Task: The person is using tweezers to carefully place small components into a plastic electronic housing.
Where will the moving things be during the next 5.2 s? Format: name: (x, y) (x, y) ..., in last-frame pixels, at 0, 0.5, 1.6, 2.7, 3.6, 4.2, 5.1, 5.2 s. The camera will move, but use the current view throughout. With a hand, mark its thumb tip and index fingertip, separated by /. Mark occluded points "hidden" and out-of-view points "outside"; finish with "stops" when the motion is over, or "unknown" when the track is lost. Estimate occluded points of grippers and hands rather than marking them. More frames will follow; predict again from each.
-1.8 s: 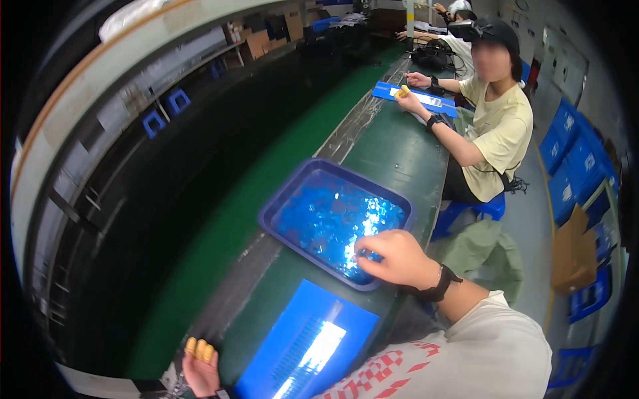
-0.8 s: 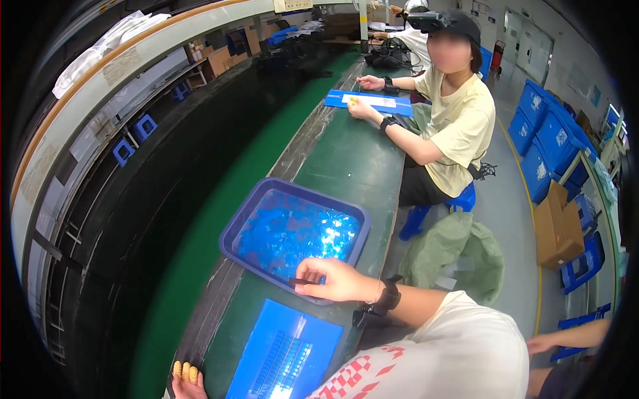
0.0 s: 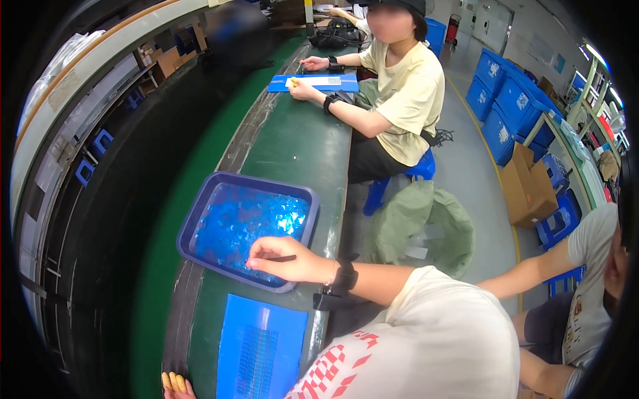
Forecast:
black tweezers: (275, 259) (268, 258) (254, 250) (262, 253) (272, 252) (266, 249) stops

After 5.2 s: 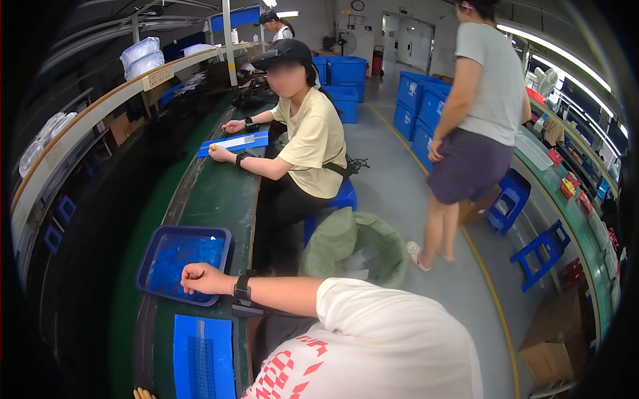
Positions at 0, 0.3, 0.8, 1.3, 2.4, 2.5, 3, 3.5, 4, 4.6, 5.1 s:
black tweezers: (196, 276) (194, 276) (210, 317) (230, 364) (211, 250) (211, 251) (206, 222) (239, 223) (242, 224) (232, 229) (227, 207)
right hand: (183, 283)/(186, 286) (182, 283)/(186, 285) (179, 329)/(165, 331) unknown

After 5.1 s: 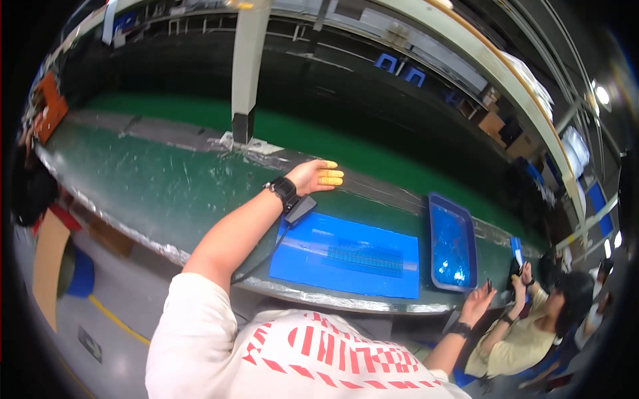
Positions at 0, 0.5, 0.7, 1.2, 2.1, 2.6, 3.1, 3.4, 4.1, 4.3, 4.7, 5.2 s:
left hand: (325, 163)/(336, 166) (324, 161)/(336, 166) (330, 158)/(343, 161) (434, 314)/(434, 298) (244, 130)/(256, 129) (246, 132)/(255, 130) (243, 130)/(251, 128) (244, 130)/(252, 128) (249, 129)/(255, 127) (250, 128)/(255, 126) (256, 127)/(262, 123) (262, 135)/(257, 137)

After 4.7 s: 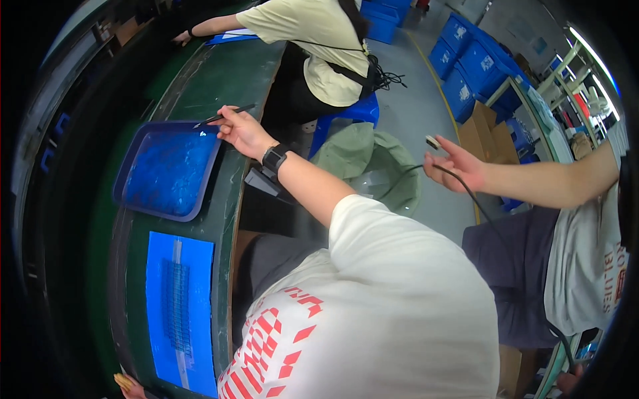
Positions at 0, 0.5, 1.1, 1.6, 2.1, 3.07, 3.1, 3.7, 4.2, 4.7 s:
black tweezers: (225, 116) (231, 115) (235, 115) (240, 112) (240, 111) (226, 75) (207, 80) (99, 144) (92, 157) (86, 171)
left hand: (118, 382)/(113, 373) (121, 382)/(124, 387) (126, 387)/(121, 377) (126, 387)/(121, 376) unknown
right hand: (229, 107)/(224, 115) (235, 108)/(231, 113) (243, 107)/(236, 111) (245, 104)/(237, 109) (249, 102)/(241, 108) (231, 60)/(223, 74) (219, 55)/(212, 72) (106, 155)/(116, 141) (118, 180)/(125, 160) (92, 194)/(98, 174)

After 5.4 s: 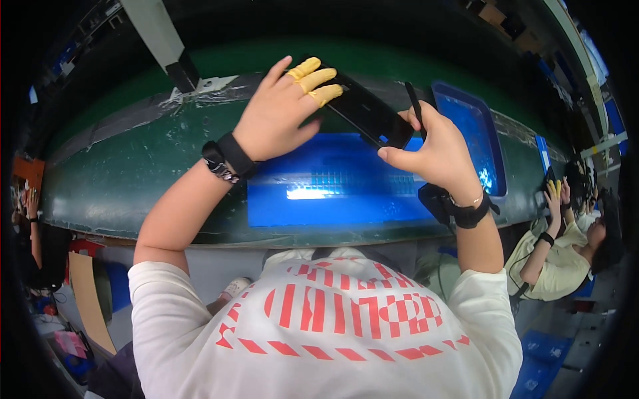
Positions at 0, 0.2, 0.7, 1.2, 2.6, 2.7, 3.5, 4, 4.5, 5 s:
black tweezers: (416, 110) (450, 141) (412, 187) (393, 188) (440, 136) (432, 139) (424, 137) (418, 135) (440, 129) (399, 140)
black plastic electronic housing: (357, 108) (362, 118) (311, 69) (291, 84) (379, 155) (389, 166) (398, 174) (393, 169) (358, 180) (336, 226)
small blue adhesive component: hidden hidden hidden hidden (388, 154) (372, 157) (361, 160) (356, 158) (347, 141) (334, 168)
left hand: (309, 114)/(334, 89) (302, 112)/(321, 99) (302, 66)/(306, 65) (274, 77)/(279, 84) (366, 157)/(370, 110) (370, 184)/(377, 120) (372, 199)/(380, 119) (366, 175)/(375, 118) (352, 136)/(365, 129) (324, 205)/(363, 171)
right hand: (388, 151)/(421, 133) (436, 140)/(435, 147) (408, 187)/(408, 182) (388, 186)/(394, 183) (449, 121)/(464, 120) (436, 125)/(459, 120) (421, 125)/(449, 117) (414, 124)/(442, 117) (436, 121)/(463, 115) (395, 133)/(421, 119)

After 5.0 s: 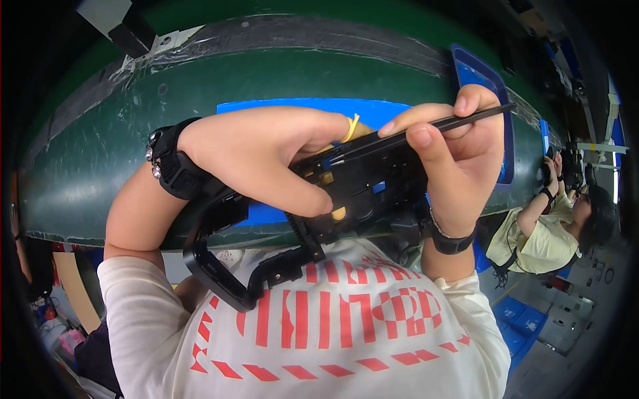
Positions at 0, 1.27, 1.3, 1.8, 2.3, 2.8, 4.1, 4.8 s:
black tweezers: (424, 132) (498, 137) (512, 140) (509, 174) (517, 169) (516, 175) hidden hidden
black plastic electronic housing: (321, 204) (326, 183) (330, 177) (353, 54) outside outside stops
left hand: (311, 206)/(361, 154) (328, 176)/(377, 131) (329, 161)/(369, 117) (304, 55)/(317, 30) outside outside (256, 24)/(281, 27) (262, 29)/(287, 32)
right hand: (422, 124)/(456, 105) (509, 126)/(519, 123) (523, 131)/(530, 130) (506, 169)/(515, 173) (516, 166)/(522, 161) (517, 173)/(520, 168) (492, 20)/(501, 26) (465, 19)/(481, 21)

